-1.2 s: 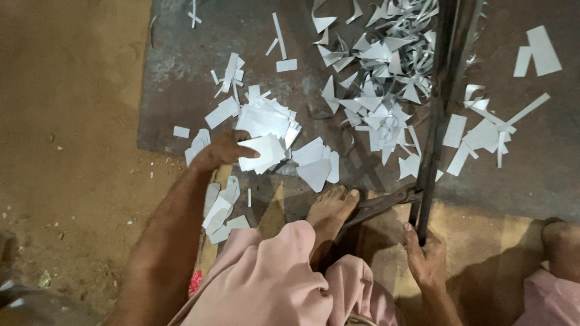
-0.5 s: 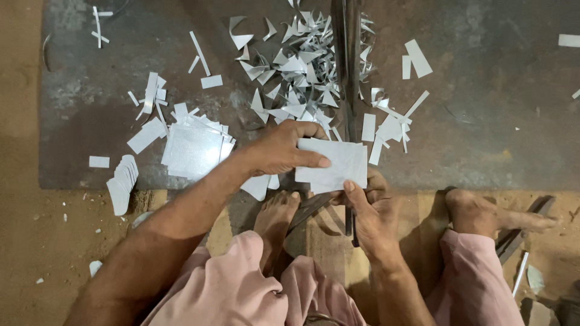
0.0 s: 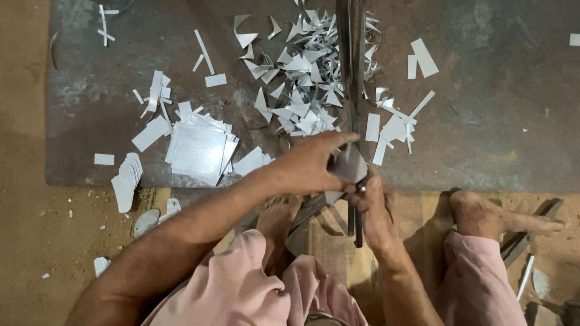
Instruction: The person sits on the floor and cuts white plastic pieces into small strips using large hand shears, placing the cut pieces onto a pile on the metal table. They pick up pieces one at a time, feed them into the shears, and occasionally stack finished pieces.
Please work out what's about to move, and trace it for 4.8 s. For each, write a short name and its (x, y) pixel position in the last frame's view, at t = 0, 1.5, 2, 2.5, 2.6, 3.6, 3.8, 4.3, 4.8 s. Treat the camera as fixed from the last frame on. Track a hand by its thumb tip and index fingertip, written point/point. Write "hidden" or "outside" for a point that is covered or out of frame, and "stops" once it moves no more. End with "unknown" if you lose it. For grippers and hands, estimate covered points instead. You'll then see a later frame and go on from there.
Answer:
white sheet piece: (348, 166) (366, 155) (344, 152) (347, 137) (340, 111) (339, 44) stops
large iron hand shears: (353, 95) (353, 95) (353, 95) (353, 95) (353, 95) (361, 111) stops
left hand: (346, 194)/(353, 135) (337, 156)/(341, 138) (337, 156)/(336, 149) (339, 142)/(328, 123) (334, 116)/(332, 99) (344, 51)/(342, 24) (345, 51)/(339, 20) (345, 51)/(343, 20) (344, 48)/(340, 24)
right hand: (365, 178)/(350, 172) (375, 178)/(377, 176) (350, 182)/(378, 141) (348, 178)/(387, 138) (354, 182)/(386, 153) (358, 249)/(364, 272) (359, 243)/(362, 263) (353, 230)/(359, 217) (348, 217)/(352, 214)

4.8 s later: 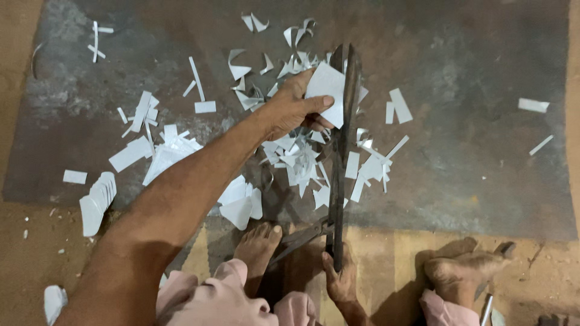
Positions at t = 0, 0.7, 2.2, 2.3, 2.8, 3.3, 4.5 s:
white sheet piece: (326, 92) (326, 122) (321, 104) (321, 103) (320, 115) (323, 107) (327, 132)
left hand: (331, 99)/(329, 76) (330, 129)/(331, 114) (324, 110)/(312, 99) (324, 102)/(324, 102) (320, 114)/(325, 111) (324, 108)/(323, 112) (333, 136)/(335, 136)
right hand: (324, 253)/(329, 249) (335, 273)/(338, 261) (326, 263)/(333, 246) (326, 263)/(331, 249) (332, 281)/(334, 276) (329, 269)/(335, 259) (328, 279)/(330, 291)

